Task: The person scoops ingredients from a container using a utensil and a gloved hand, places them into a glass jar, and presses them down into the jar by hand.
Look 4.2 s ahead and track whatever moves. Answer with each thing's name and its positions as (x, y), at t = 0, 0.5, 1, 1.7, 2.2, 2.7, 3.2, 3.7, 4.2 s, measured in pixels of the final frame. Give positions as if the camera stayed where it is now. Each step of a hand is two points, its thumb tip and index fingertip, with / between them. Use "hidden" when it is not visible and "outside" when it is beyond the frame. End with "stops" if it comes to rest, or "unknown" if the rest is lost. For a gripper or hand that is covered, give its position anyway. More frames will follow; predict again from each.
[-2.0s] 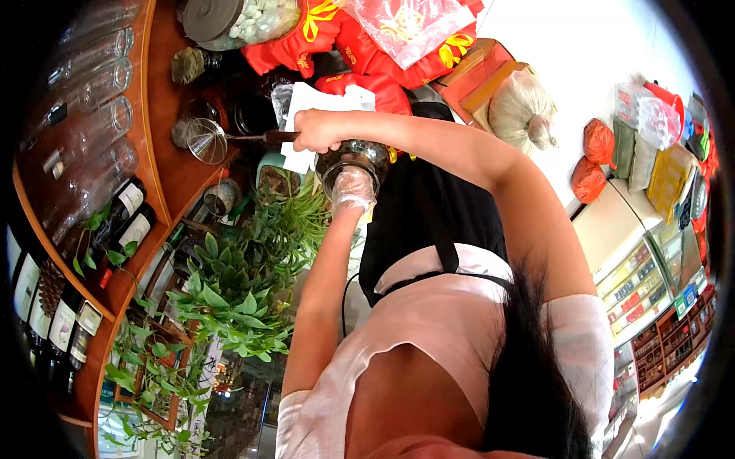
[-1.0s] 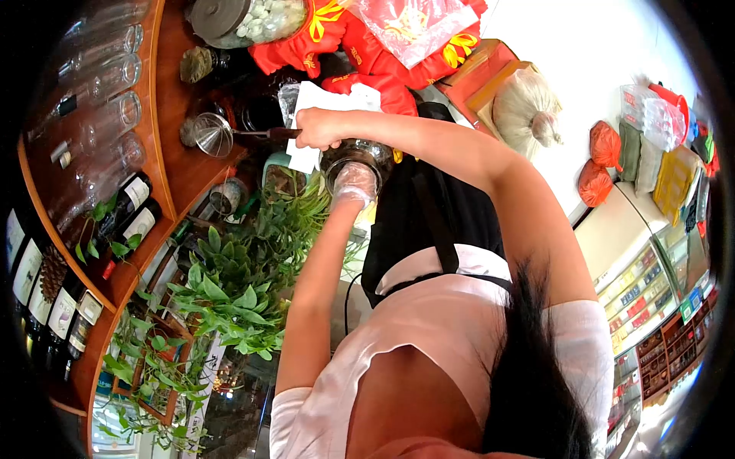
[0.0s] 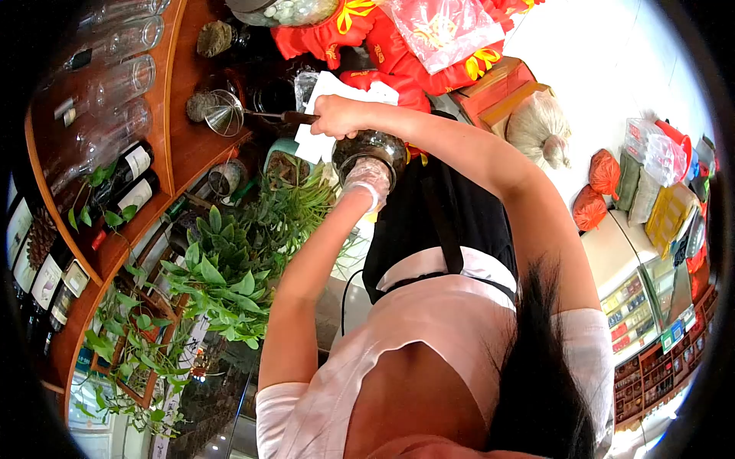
wire strainer ladle with dark handle: (262, 115) (257, 109) (278, 92) (282, 102) (268, 106) (276, 103) (277, 106) hidden hidden
left hand: (380, 185)/(379, 173) (379, 181)/(379, 174) (379, 187)/(377, 167) (381, 171)/(378, 172) (379, 177)/(375, 184) (378, 181)/(375, 166) (305, 206)/(309, 207) (298, 231)/(304, 232) (306, 220)/(311, 222)
right hand: (315, 136)/(332, 137) (309, 127)/(326, 128) (324, 124)/(334, 124) (328, 133)/(336, 134) (325, 131)/(337, 130) (327, 112)/(340, 112) (293, 104)/(301, 96) (277, 95)/(274, 92) (288, 95)/(289, 95)

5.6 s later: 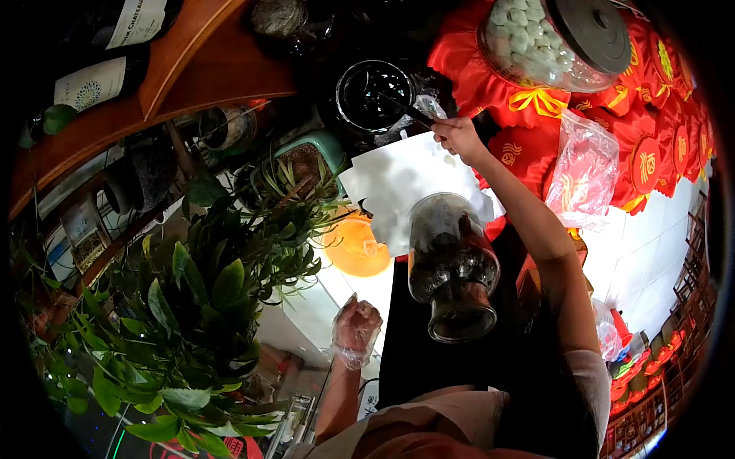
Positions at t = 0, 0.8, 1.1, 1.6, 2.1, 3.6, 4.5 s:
wire strainer ladle with dark handle: (397, 102) (414, 114) (420, 125) hidden hidden (428, 127) (446, 140)
left hand: (352, 302)/(360, 313) (356, 303)/(366, 313) (360, 301)/(368, 311) (358, 302)/(362, 302) (349, 298)/(358, 307) (361, 284)/(366, 293) (382, 104)/(378, 88)
right hand: (434, 128)/(431, 131) (458, 151)/(455, 157) (469, 166)/(463, 169) (405, 109)/(401, 107) (385, 105)/(381, 99) (489, 179)/(479, 175) (501, 203)/(490, 193)

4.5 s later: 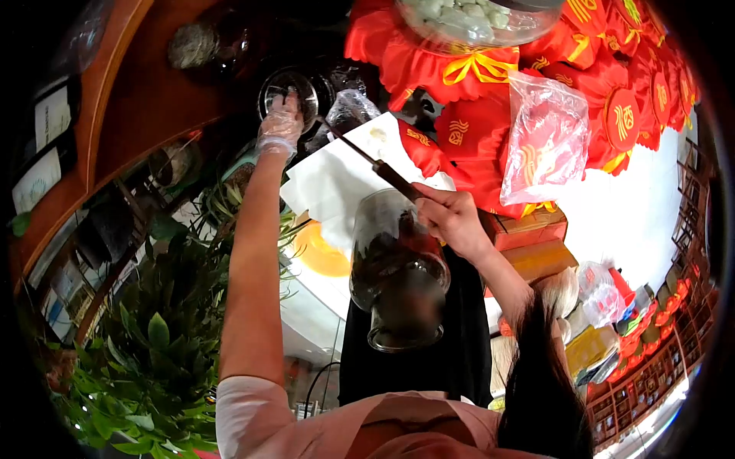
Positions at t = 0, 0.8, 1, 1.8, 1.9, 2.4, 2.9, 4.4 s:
wire strainer ladle with dark handle: (348, 143) (333, 134) (336, 134) (342, 142) (341, 143) (341, 141) (338, 155) (340, 175)
handful of dark soaked ingredients: hidden (264, 99) (264, 101) (264, 128) (263, 126) (263, 117) (310, 350) hidden
left hand: (299, 112)/(292, 96) (265, 87)/(265, 95) (253, 92)/(263, 97) (253, 100)/(260, 103) (258, 98)/(254, 105) (255, 96)/(252, 107) (305, 328)/(309, 333) (434, 317)/(425, 303)
right hand: (424, 203)/(415, 191) (396, 189)/(391, 181) (399, 193)/(394, 184) (402, 196)/(397, 187) (403, 197)/(396, 192) (402, 195)/(394, 190) (390, 185)/(387, 191) (365, 175)/(366, 178)

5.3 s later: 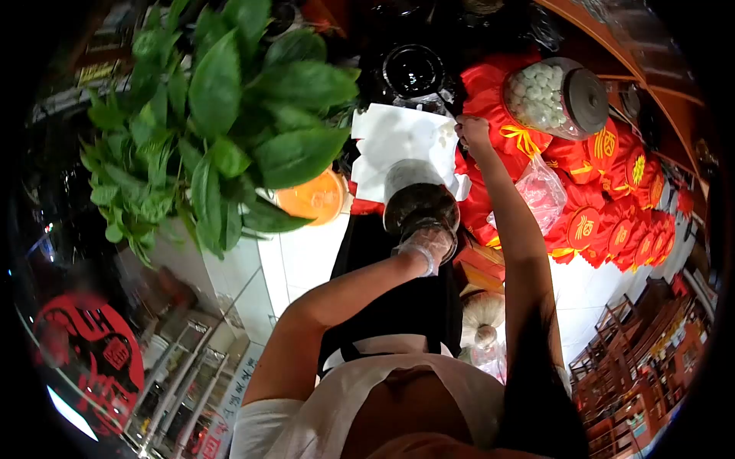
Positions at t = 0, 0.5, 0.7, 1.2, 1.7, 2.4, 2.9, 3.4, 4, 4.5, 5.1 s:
wire strainer ladle with dark handle: (444, 107) (434, 85) hidden hidden hidden (444, 88) (450, 106) (449, 119) (450, 125) (447, 123) (450, 117)
left hand: (437, 255)/(441, 242) (440, 256)/(442, 247) (392, 186)/(389, 179) (367, 174)/(365, 180) (358, 180)/(361, 186) (370, 180)/(372, 187) (379, 175)/(377, 180) (425, 77)/(417, 60) (434, 94)/(435, 80) (448, 88)/(432, 77) (453, 85)/(433, 71)
right hand: (456, 117)/(458, 123) (442, 93)/(441, 88) (427, 83)/(426, 80) (407, 84)/(407, 85) (413, 78)/(414, 79) (469, 124)/(464, 128) (475, 153)/(468, 153) (470, 172)/(465, 168) (467, 174)/(460, 167) (459, 173)/(453, 166) (462, 166)/(459, 161)

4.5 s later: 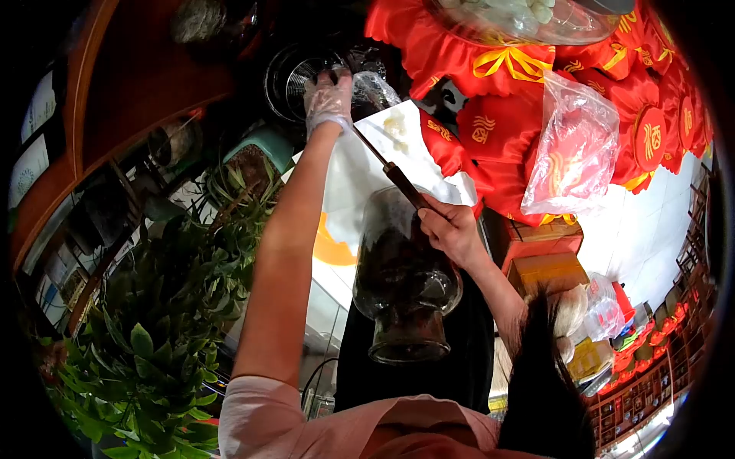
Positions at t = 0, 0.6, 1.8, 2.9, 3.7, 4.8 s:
wire strainer ladle with dark handle: (367, 143) (366, 130) (373, 128) (373, 122) stops
handful of dark soaked ingredients: (328, 77) (320, 72) (292, 88) (265, 101) (194, 153) (441, 367)
left hand: (349, 75)/(325, 75) (350, 67)/(321, 65) (289, 74)/(291, 76) (256, 73)/(260, 85) (154, 131)/(167, 140) (445, 375)/(441, 357)
right hand: (423, 214)/(415, 201) (424, 201)/(420, 185) (434, 198)/(435, 180) (476, 245)/(479, 234) (488, 338)/(491, 326) unknown

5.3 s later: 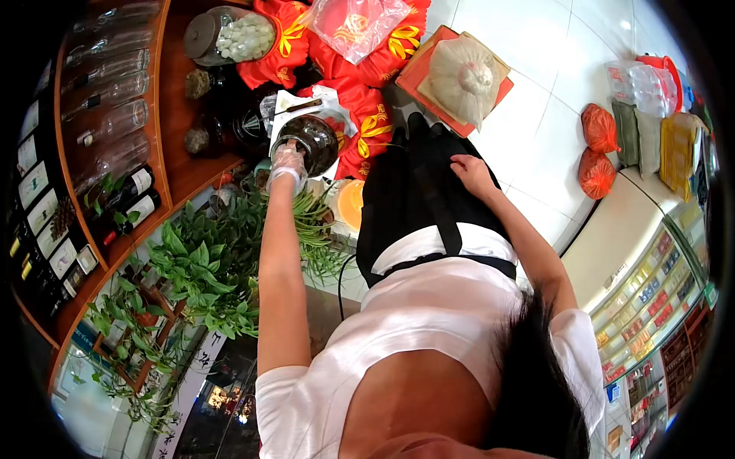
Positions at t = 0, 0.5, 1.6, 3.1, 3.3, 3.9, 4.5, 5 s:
left hand: (300, 161)/(293, 146) (295, 156)/(285, 146) (300, 150)/(300, 146) (309, 163)/(297, 142) (305, 164)/(305, 151) (292, 163)/(291, 153) (302, 169)/(297, 166) (308, 149)/(300, 150)
right hand: (453, 166)/(453, 160) (461, 164)/(473, 171) (494, 158)/(502, 165) (509, 160)/(518, 167) (510, 165)/(517, 172) (512, 168)/(519, 174) (513, 173)/(520, 180) (513, 177)/(519, 184)

